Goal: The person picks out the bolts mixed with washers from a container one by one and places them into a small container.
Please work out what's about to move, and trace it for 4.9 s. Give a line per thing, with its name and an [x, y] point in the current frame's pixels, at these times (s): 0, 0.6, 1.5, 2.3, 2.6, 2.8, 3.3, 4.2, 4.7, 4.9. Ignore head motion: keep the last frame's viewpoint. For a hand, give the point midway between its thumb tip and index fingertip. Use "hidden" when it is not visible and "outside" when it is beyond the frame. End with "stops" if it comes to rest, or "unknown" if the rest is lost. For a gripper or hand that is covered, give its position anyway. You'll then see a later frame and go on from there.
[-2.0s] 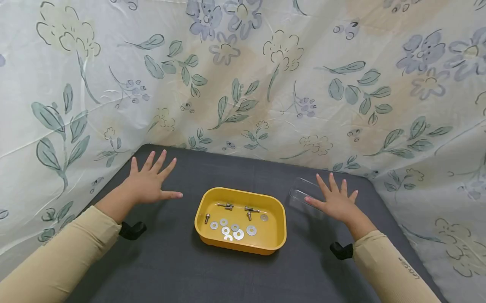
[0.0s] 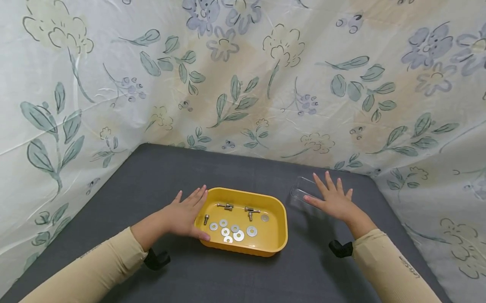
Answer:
right hand: [312, 186] [312, 184] [289, 170] [257, 181] [252, 189] [251, 194] [249, 210] [250, 225] stops

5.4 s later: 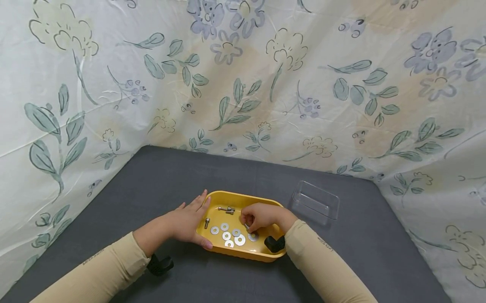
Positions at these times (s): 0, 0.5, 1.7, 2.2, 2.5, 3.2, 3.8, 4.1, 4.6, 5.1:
short silver bolt: [248, 226] [247, 222] [258, 198] [274, 189] [285, 186] [303, 189] [316, 195] [317, 196] [304, 197] [304, 197]
right hand: [248, 230] [247, 225] [259, 200] [275, 192] [286, 189] [305, 190] [318, 196] stops

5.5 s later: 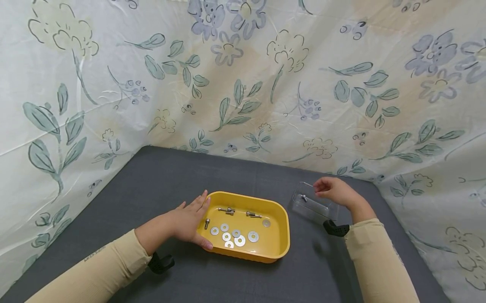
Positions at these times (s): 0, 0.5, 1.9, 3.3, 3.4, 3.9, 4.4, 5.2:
long thin silver bolt: [256, 215] [256, 215] [256, 215] [256, 215] [254, 218] [247, 227] stops
right hand: [317, 192] [307, 187] [268, 199] [259, 219] [259, 221] [251, 223] [249, 229] [248, 232]

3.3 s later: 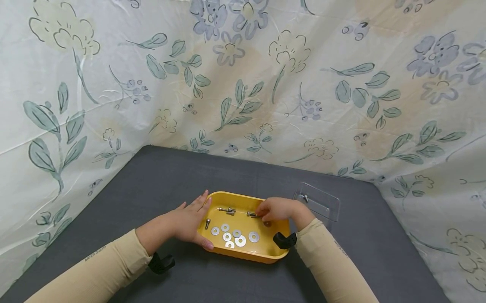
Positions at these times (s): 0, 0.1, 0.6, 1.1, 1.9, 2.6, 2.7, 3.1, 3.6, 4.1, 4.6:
long thin silver bolt: [257, 216] [255, 218] [248, 227] [248, 227] [248, 228] [250, 216] [250, 213] [260, 204] [273, 194] [291, 188] [308, 190]
right hand: [260, 220] [260, 221] [252, 223] [250, 229] [249, 232] [251, 219] [253, 216] [261, 206] [275, 197] [292, 191] [310, 193]

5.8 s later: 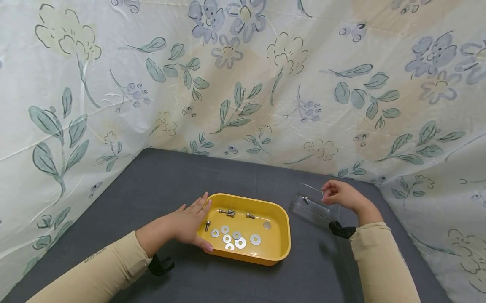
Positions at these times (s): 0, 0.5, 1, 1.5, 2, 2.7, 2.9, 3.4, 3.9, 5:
long thin silver bolt: [323, 195] [322, 197] [307, 209] stops
right hand: [325, 196] [327, 197] [326, 195] [316, 191] [296, 191] [267, 200] [261, 202] [253, 218] [250, 225] [248, 230]

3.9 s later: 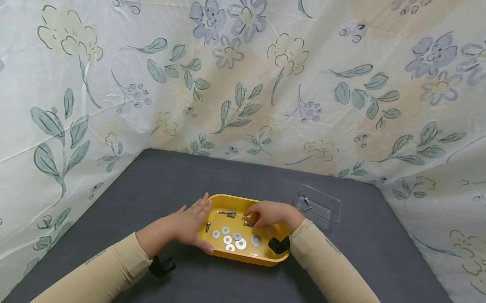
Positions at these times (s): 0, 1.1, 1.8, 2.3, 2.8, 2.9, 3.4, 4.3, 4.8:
short silver bolt: [248, 224] [247, 225] [247, 218] [253, 207] [260, 198] [263, 196] [274, 191] [297, 182] [310, 183]
right hand: [251, 225] [249, 230] [249, 221] [255, 211] [263, 202] [265, 201] [276, 196] [299, 186] [312, 187]

